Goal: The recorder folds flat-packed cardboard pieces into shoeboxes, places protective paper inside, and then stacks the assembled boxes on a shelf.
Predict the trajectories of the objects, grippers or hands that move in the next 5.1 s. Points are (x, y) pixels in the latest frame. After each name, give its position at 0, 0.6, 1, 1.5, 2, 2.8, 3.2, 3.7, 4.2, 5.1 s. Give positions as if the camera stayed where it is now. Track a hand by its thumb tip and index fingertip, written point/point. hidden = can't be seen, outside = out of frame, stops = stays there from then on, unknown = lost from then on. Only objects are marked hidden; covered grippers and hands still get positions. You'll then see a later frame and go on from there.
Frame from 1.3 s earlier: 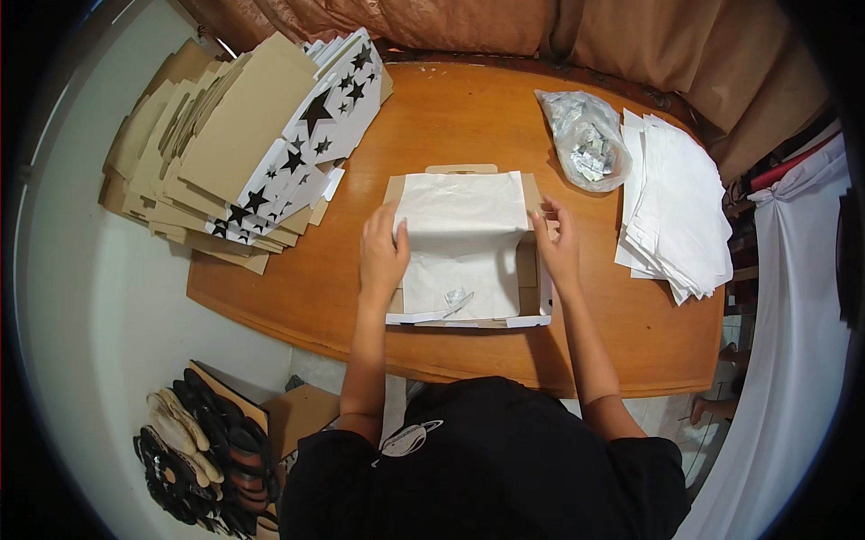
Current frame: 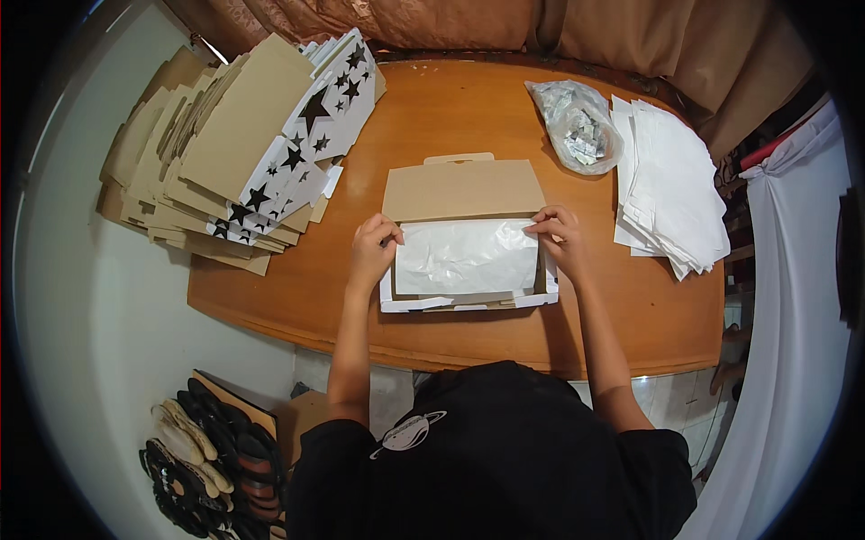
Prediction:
left hand: (396, 240)/(397, 240) (400, 284)/(395, 277) (457, 298)/(453, 296) (461, 302)/(459, 300) (436, 275)/(433, 257) (451, 266)/(454, 252) (478, 250)/(480, 233) (495, 252)/(496, 241) (473, 252)/(471, 226) (408, 237)/(406, 218)
right hand: (537, 236)/(532, 232) (537, 239)/(531, 233) (536, 241)/(528, 233) (536, 254)/(529, 249) (545, 257)/(531, 255) (550, 274)/(539, 275) (542, 246)/(525, 226) (525, 237)/(526, 234) (538, 234)/(535, 223) (508, 241)/(514, 233)

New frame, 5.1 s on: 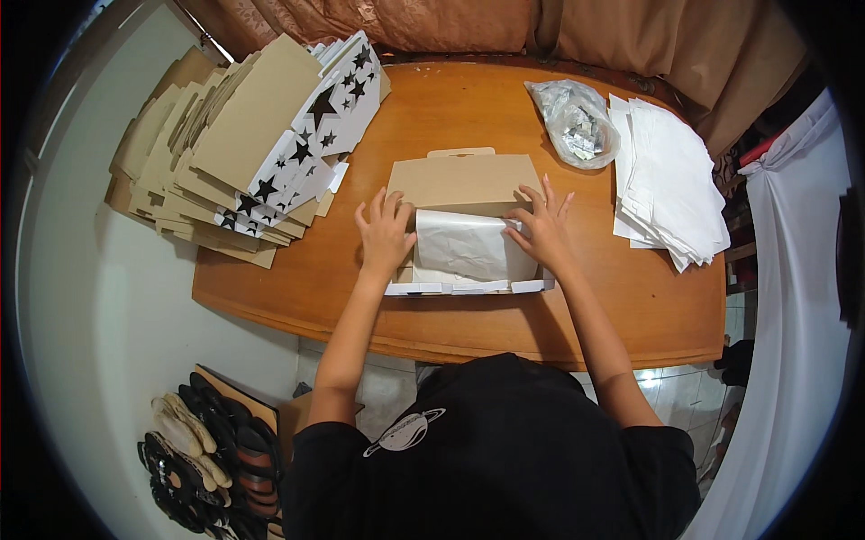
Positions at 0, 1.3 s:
left hand: (411, 229)/(409, 210) (393, 206)/(363, 198)
right hand: (509, 232)/(514, 224) (528, 220)/(553, 194)

